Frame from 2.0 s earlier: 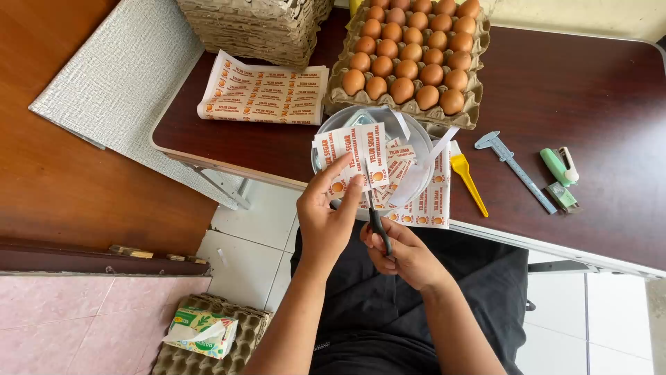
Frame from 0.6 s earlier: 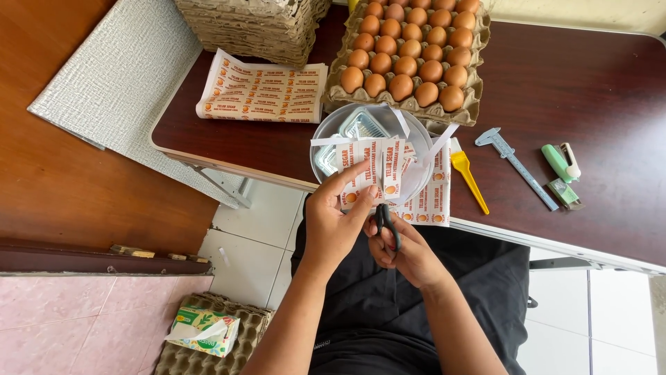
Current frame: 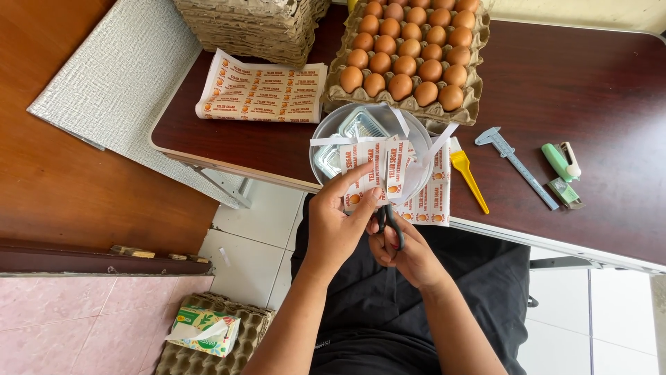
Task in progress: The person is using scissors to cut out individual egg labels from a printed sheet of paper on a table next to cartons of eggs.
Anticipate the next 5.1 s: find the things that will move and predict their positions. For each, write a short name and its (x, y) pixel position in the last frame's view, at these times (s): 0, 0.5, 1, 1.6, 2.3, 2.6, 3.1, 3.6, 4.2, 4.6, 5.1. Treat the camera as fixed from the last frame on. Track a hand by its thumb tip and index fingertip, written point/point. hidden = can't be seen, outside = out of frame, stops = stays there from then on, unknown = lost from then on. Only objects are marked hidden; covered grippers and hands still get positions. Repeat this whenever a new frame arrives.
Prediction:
black-handled scissors: (386, 210) (386, 211) (386, 211) (384, 211) (384, 212) (384, 213) (385, 214) (386, 215) (385, 217) (383, 222) (391, 225)
small strip of printed egg labels: (371, 172) (371, 173) (370, 173) (369, 172) (369, 171) (370, 171) (370, 173) (370, 173) (369, 176) (367, 181) (371, 186)

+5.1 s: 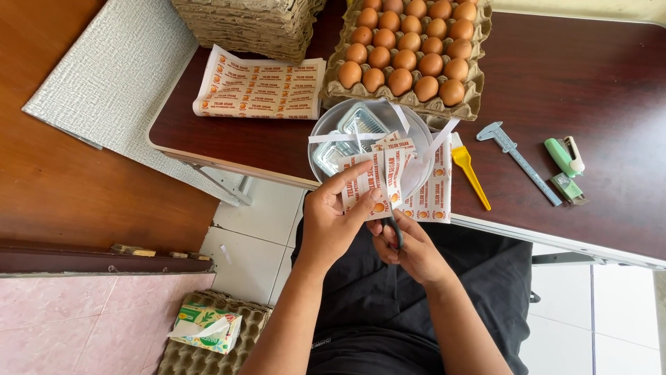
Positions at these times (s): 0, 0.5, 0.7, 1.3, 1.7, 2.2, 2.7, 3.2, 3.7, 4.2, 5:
black-handled scissors: (391, 223) (394, 223) (394, 223) (394, 224) (394, 223) (392, 222) (391, 222) (387, 219) (380, 217) (376, 212) (364, 219)
small strip of printed egg labels: (370, 184) (374, 184) (374, 184) (372, 186) (372, 186) (369, 185) (368, 185) (363, 184) (354, 187) (337, 178) (335, 145)
left hand: (379, 194)/(370, 160) (386, 196)/(378, 159) (386, 195)/(378, 158) (386, 196)/(376, 159) (387, 201)/(376, 164) (377, 194)/(367, 161) (379, 194)/(367, 159) (371, 190)/(360, 160) (366, 194)/(356, 166) (347, 183)/(338, 155) (341, 176)/(331, 156)
right hand: (386, 225)/(374, 228) (389, 224)/(374, 226) (388, 224)/(373, 226) (388, 225)/(375, 228) (387, 224)/(375, 229) (385, 220)/(374, 228) (383, 219)/(372, 230) (382, 220)/(376, 230) (380, 225)/(375, 234) (369, 228)/(372, 234) (359, 248)/(360, 239)

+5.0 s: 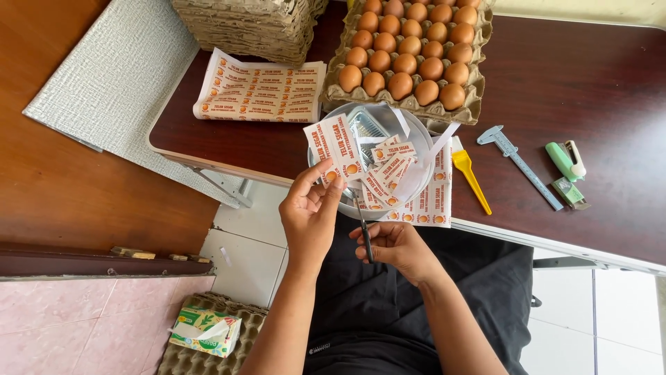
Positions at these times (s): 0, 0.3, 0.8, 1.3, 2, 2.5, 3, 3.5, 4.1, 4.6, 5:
small strip of printed egg labels: (334, 150) (336, 148) (335, 148) (335, 151) (346, 156) (359, 162) stops
left hand: (340, 181)/(330, 161) (341, 181)/(331, 159) (339, 178)/(331, 157) (342, 181)/(333, 160) (351, 188)/(343, 166) (360, 192)/(354, 171) stops
right hand: (358, 253)/(360, 243) (357, 250)/(360, 242) (356, 248)/(359, 244) (353, 253)/(358, 246) (354, 253)/(358, 240) (360, 250)/(360, 238) (361, 247)/(362, 237) (366, 241)/(360, 236) stops

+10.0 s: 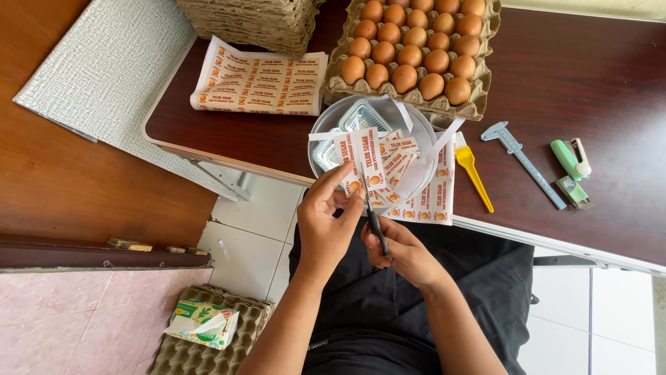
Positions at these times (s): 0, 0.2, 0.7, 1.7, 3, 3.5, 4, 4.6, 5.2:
small strip of printed egg labels: (360, 161) (358, 162) (354, 167) (373, 176) stops
left hand: (361, 194)/(349, 160) (358, 193)/(346, 158) (352, 186)/(345, 158) (372, 196)/(364, 164) (373, 200)/(363, 164) stops
right hand: (369, 235)/(367, 243) (369, 235)/(366, 241) (363, 239)/(361, 246) (378, 238)/(359, 230) (380, 239)/(366, 237) stops

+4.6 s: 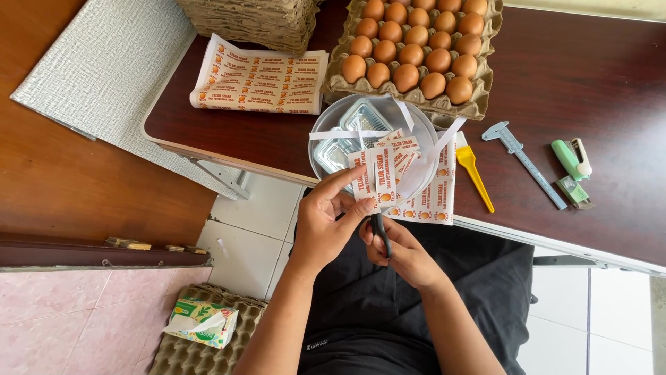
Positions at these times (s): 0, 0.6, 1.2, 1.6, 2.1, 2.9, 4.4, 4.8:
left hand: (376, 201)/(364, 164) (378, 202)/(366, 163) (376, 202)/(366, 163) (381, 210)/(372, 171) (379, 210)/(374, 174) (379, 211)/(375, 175) (382, 211)/(373, 173) (379, 210)/(371, 171)

